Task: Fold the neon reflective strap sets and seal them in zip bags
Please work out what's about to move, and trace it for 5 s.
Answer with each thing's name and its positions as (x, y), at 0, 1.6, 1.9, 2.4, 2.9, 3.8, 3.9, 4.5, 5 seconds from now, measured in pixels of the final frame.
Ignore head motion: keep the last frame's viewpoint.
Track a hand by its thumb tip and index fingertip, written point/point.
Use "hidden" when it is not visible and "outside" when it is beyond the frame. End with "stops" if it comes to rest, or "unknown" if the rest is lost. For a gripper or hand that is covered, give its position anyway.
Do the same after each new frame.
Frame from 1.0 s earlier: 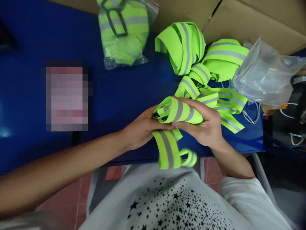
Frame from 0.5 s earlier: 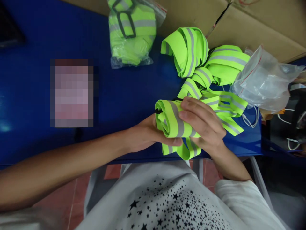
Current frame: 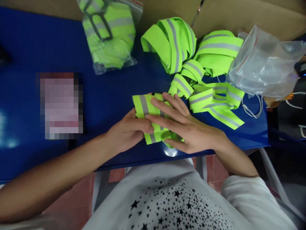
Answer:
neon reflective strap set: (157, 117) (149, 112) (148, 105) (153, 112) (152, 104) (146, 94) (144, 92) (138, 90) (155, 99)
clear zip bag: hidden hidden hidden hidden (270, 62) (183, 76) (183, 76) (180, 82) (185, 98)
right hand: (167, 133)/(148, 115) (160, 128)/(142, 114) (165, 134)/(154, 97) (164, 119)/(151, 97) (251, 62)/(254, 64) (182, 104)/(184, 106) (177, 107)/(178, 108) (162, 113)/(163, 114) (168, 115)/(170, 85)

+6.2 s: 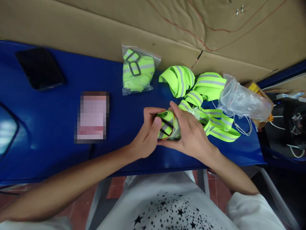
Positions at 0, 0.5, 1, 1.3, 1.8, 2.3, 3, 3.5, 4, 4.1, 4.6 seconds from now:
neon reflective strap set: (168, 125) (166, 125) (169, 127) (173, 122) (159, 146) (161, 143) (157, 143) (156, 145) (155, 138) (155, 139) (155, 141)
clear zip bag: (176, 124) (169, 125) (171, 129) (172, 128) (159, 142) (161, 138) (159, 138) (157, 140) (156, 132) (155, 132) (156, 135)
left hand: (159, 119)/(163, 113) (168, 118)/(168, 114) (178, 133)/(169, 98) (177, 121)/(168, 106) (175, 135)/(174, 128) (174, 139)/(174, 125) (172, 134)/(174, 128) (172, 127)/(174, 130) (160, 108)/(165, 111) (160, 108)/(164, 110) (158, 108)/(165, 109)
right hand: (158, 144)/(169, 101) (155, 140)/(160, 98) (160, 131)/(165, 99) (180, 119)/(179, 95) (170, 147)/(166, 137) (178, 141)/(177, 137) (182, 148)/(181, 138) (182, 137)/(184, 138) (182, 123)/(185, 125) (182, 124)/(186, 125) (177, 124)/(180, 125)

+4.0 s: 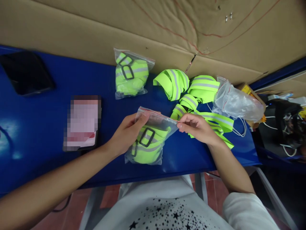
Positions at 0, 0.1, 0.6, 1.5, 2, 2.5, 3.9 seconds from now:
neon reflective strap set: (149, 144) (148, 144) (148, 147) (149, 150) (152, 151) (152, 152) (150, 160)
clear zip bag: (150, 137) (149, 137) (149, 141) (152, 145) (154, 146) (153, 147) (152, 155)
left hand: (153, 113)/(160, 115) (153, 113)/(158, 114) (151, 112)/(159, 114) (156, 119)/(159, 125) (155, 119)/(159, 124) (157, 122)/(158, 126) (164, 133)/(162, 134)
right hand: (176, 127)/(180, 128) (177, 128)/(181, 129) (172, 128)/(175, 129) (171, 138)/(169, 135) (167, 136)/(167, 133) (164, 137)/(169, 136) (164, 137)/(165, 135)

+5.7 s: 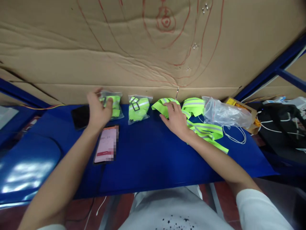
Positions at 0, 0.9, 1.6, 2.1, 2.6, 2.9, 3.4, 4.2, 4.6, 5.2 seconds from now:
clear zip bag: (111, 105) (103, 106) stops
neon reflective strap set with black buckle: (166, 107) (160, 124) (158, 124) (152, 128) (154, 125) (156, 124) (153, 129) (149, 131) (147, 134) (154, 136)
left hand: (117, 101)/(108, 91) (157, 127)/(153, 101) (153, 118)/(154, 116) (152, 113)/(153, 112) (151, 114)/(147, 102) (148, 109)/(146, 108) (139, 102)/(144, 106) (150, 120)/(146, 98) (148, 119)/(150, 108) (152, 125)/(154, 118)
right hand: (163, 115)/(164, 107) (162, 111)/(165, 114) (159, 106)/(158, 104) (158, 125)/(149, 113) (158, 110)/(161, 114) (169, 102)/(171, 94) (158, 107)/(166, 115) (159, 108)/(151, 104) (155, 115)/(146, 112) (162, 117)/(148, 108)

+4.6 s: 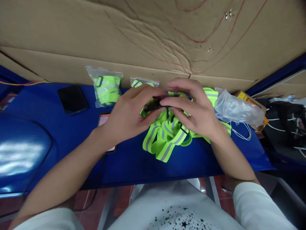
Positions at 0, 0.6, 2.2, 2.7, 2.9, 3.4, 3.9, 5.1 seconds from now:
neon reflective strap set with black buckle: (165, 128) (166, 129) (158, 91) (157, 97) (157, 101) (154, 117) (165, 119) (169, 120)
left hand: (162, 109)/(166, 95) (162, 116)/(165, 108) unknown
right hand: (173, 105)/(160, 100) (173, 107)/(158, 95) (291, 82)/(302, 88) unknown

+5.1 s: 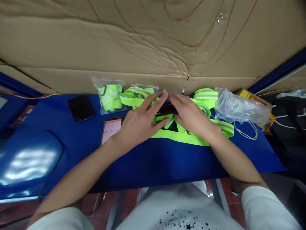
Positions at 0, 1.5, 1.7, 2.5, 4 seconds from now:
neon reflective strap set with black buckle: (168, 123) (169, 127) (172, 127) (170, 129) (174, 119)
left hand: (165, 118)/(166, 93) (167, 118)/(177, 103) (177, 118)/(180, 112) (180, 123)/(179, 101) (171, 100)/(175, 98)
right hand: (178, 111)/(161, 94) (208, 128)/(177, 98) (192, 143)/(176, 126) (179, 137)/(163, 122) (182, 120)/(164, 108)

